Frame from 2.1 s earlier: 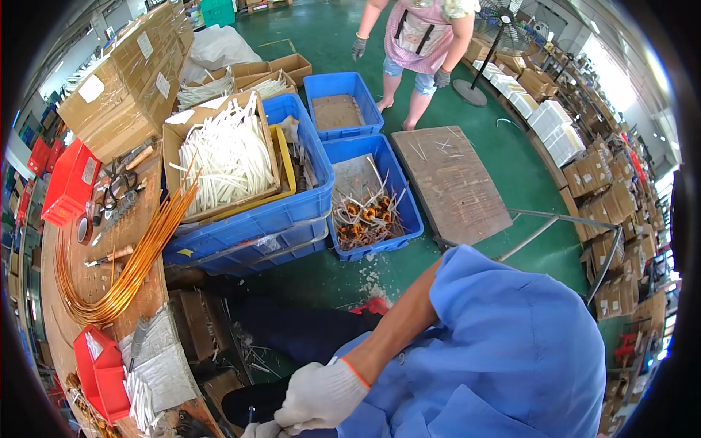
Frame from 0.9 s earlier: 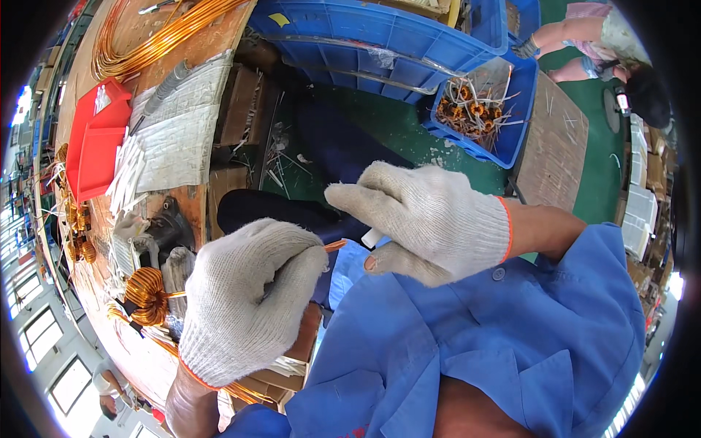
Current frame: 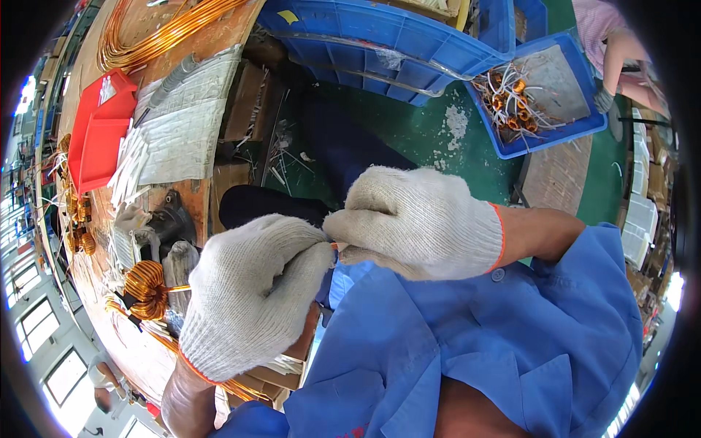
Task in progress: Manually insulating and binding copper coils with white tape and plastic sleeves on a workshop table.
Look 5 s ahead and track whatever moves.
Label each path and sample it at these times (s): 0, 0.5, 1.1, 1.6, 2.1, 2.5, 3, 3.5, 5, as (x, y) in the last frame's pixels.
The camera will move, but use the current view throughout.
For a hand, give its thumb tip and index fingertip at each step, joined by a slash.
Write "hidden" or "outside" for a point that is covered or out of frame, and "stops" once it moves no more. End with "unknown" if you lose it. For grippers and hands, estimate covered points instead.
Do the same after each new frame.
copper-wound toroidal coil: (146, 290) (146, 290) (149, 286) (151, 283) (139, 290) (135, 293) (136, 294) (139, 420) (146, 289)
long white insulating sleeve: hidden hidden (303, 248) (249, 273) (168, 261) (172, 203) (171, 202) (166, 340) (138, 225)
metal vise handle: (255, 234) (255, 234) (255, 234) (255, 234) (254, 244) (253, 252) (232, 250) hidden (241, 277)
left hand: (312, 254)/(317, 245) (249, 280)/(252, 272) (211, 276)/(212, 255) (128, 251)/(133, 240) (156, 271)/(137, 263) (169, 268)/(136, 264) (168, 268)/(140, 267) (130, 379)/(146, 312) (160, 275)/(141, 247)
right hand: (349, 260)/(349, 233) (323, 273)/(323, 250) (317, 266)/(314, 251) (285, 274)/(289, 269) (191, 234)/(182, 228) (238, 231)/(259, 233) (211, 196)/(241, 196) (169, 309)/(113, 314) (277, 285)/(244, 258)

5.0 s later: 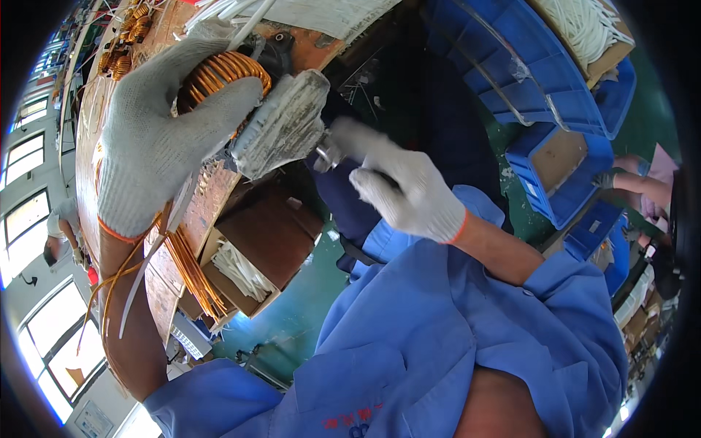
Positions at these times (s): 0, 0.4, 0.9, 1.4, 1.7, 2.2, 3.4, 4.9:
long white insulating sleeve: (254, 21) (253, 26) (245, 32) (262, 47) (270, 54) hidden hidden (273, 64)
metal vise handle: (328, 157) (286, 184) (309, 174) (299, 171) stops
left hand: (238, 91)/(227, 54) (230, 91)/(216, 55) (241, 75)/(229, 48) (240, 85)/(227, 58) (211, 197)/(218, 186) (388, 178)/(386, 109) (159, 83)/(156, 83) outside
right hand: (351, 190)/(335, 141) (348, 198)/(295, 187) (308, 201)/(303, 189) (244, 24)/(242, 16) (298, 73)/(286, 66) (339, 131)/(323, 127) (430, 1)/outside (482, 137)/(486, 133)

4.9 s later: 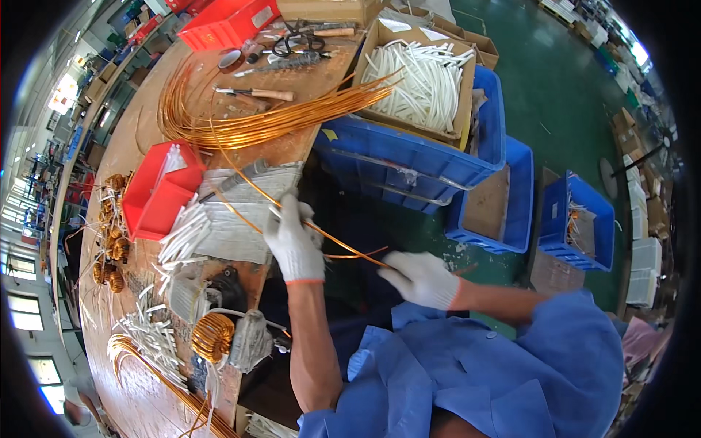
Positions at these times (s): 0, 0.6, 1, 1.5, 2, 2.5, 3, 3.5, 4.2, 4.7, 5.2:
long copper wire: (318, 229) (351, 305) (339, 339) (334, 364) (339, 354) (387, 317) (321, 320) (304, 319) (307, 328) (309, 334) (293, 335)
short white insulating sleeve: (274, 210) (279, 300) (287, 365) (314, 377) (328, 354) (342, 331) (276, 324) (212, 328) (224, 340) (231, 347) (226, 346)
white plastic cable tie: hidden hidden hidden hidden hidden hidden hidden hidden hidden (149, 205) (155, 173)
left hand: (289, 193)/(297, 189) (290, 289)/(312, 287) (306, 357)/(299, 342) (327, 380)/(318, 362) (311, 383)/(301, 382) (402, 375)/(413, 367) (231, 375)/(218, 363) (194, 340)/(191, 327) (271, 360)/(249, 348) (241, 350)/(242, 337) (233, 347)/(230, 331)
right hand: (386, 274)/(390, 267) (402, 318)/(392, 307) (366, 338)/(343, 330) (359, 355)/(340, 351) (376, 341)/(359, 337) (390, 326)/(370, 324) (319, 333)/(289, 324) (288, 333)/(258, 319) (245, 391)/(219, 381) (150, 187)/(155, 184) (152, 148)/(152, 144)

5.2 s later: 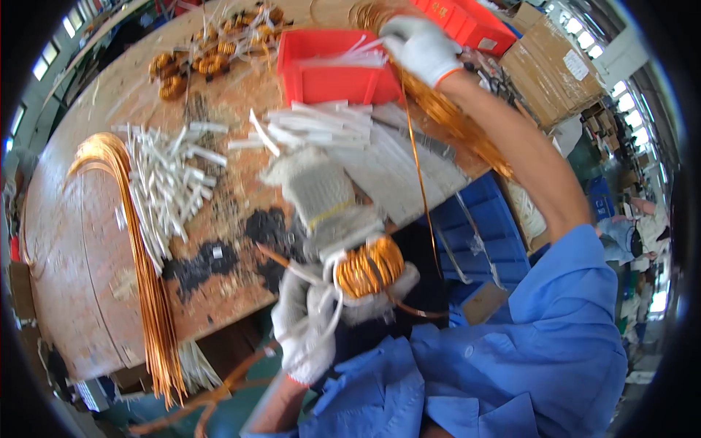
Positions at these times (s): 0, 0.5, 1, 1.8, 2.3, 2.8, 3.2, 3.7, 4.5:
long copper wire: (416, 311) (416, 289) stops
white plastic cable tie: (356, 51) (468, 364) (440, 370) (337, 298) (338, 302) (337, 295) (341, 293) (345, 323) (370, 280)
left hand: (326, 283)/(319, 260) (329, 258)/(321, 261) (307, 284)/(290, 259) (299, 289)/(305, 266) (274, 288)/(280, 277) (282, 292)/(290, 277) (294, 289)/(298, 277) (336, 327)/(320, 328) (336, 299)/(331, 291)
right hand: (387, 36)/(383, 32) (576, 349)/(577, 352) (483, 398)/(480, 431) (370, 298)/(361, 286) (359, 305)/(358, 301) (357, 313)/(355, 308) (361, 311)/(364, 304) (350, 308)/(359, 293) (401, 260)/(395, 255)

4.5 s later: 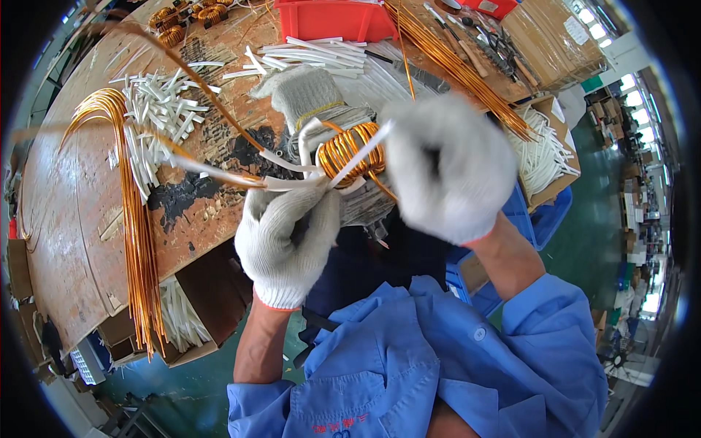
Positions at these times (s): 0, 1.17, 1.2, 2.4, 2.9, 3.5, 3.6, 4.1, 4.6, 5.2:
long copper wire: (383, 188) (383, 188) (383, 188) (383, 188) (383, 188) (384, 199) (389, 214) (386, 213) (340, 221) (405, 102)
white plastic cable tie: (359, 157) (388, 154) (388, 154) (293, 195) (268, 269) (268, 269) (268, 269) hidden hidden hidden
left hand: (324, 203)/(319, 188) (284, 143)/(295, 154) (285, 135)/(296, 149) (336, 200)/(310, 151) (354, 211)/(322, 171) (315, 218)/(319, 208) (307, 226)/(317, 235) (307, 185)/(297, 128) (373, 207)/(330, 125) (330, 144)/(341, 142)
right hand: (392, 137)/(385, 119) (351, 246)/(360, 257) (360, 245)/(369, 256) (233, 258)/(248, 278) (412, 171)/(437, 133) (406, 222)/(409, 217) (409, 249)/(415, 244) (408, 243)/(415, 242) (348, 286)/(360, 265) (435, 73)/(438, 62)

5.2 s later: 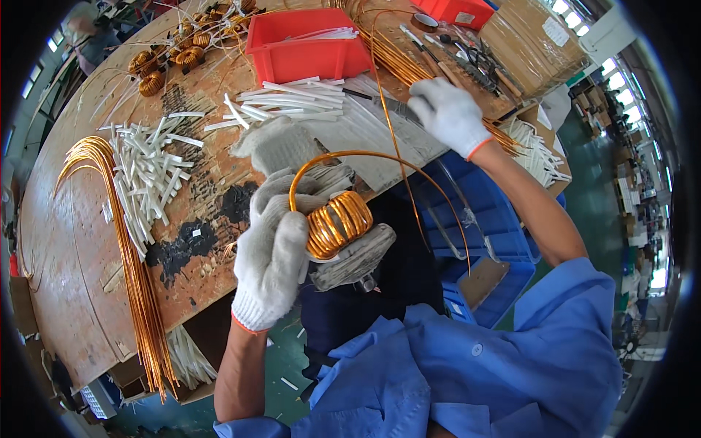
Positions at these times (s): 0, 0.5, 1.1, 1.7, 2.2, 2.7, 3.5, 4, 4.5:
long copper wire: (378, 155) (382, 153) (258, 55) (304, 71) (211, 140) (175, 144) (400, 261) (456, 289) (189, 288)
gray-handled knife: (392, 106) (422, 118) hidden hidden hidden hidden (395, 108) stops
left hand: (304, 216)/(318, 204) (309, 142)/(295, 138) (268, 74)/(271, 77) (314, 129)/(304, 124) (267, 183)/(291, 183) (268, 187)/(290, 194) (274, 146)/(259, 140) (441, 361)/(394, 350) (66, 280)/(176, 241)
right hand: (411, 104)/(413, 91) (447, 141)/(444, 121) (426, 75)/(436, 38) outside outside (230, 106)/(224, 102) (521, 285)/(510, 312) (505, 210)/(496, 195) (267, 57)/(293, 93)

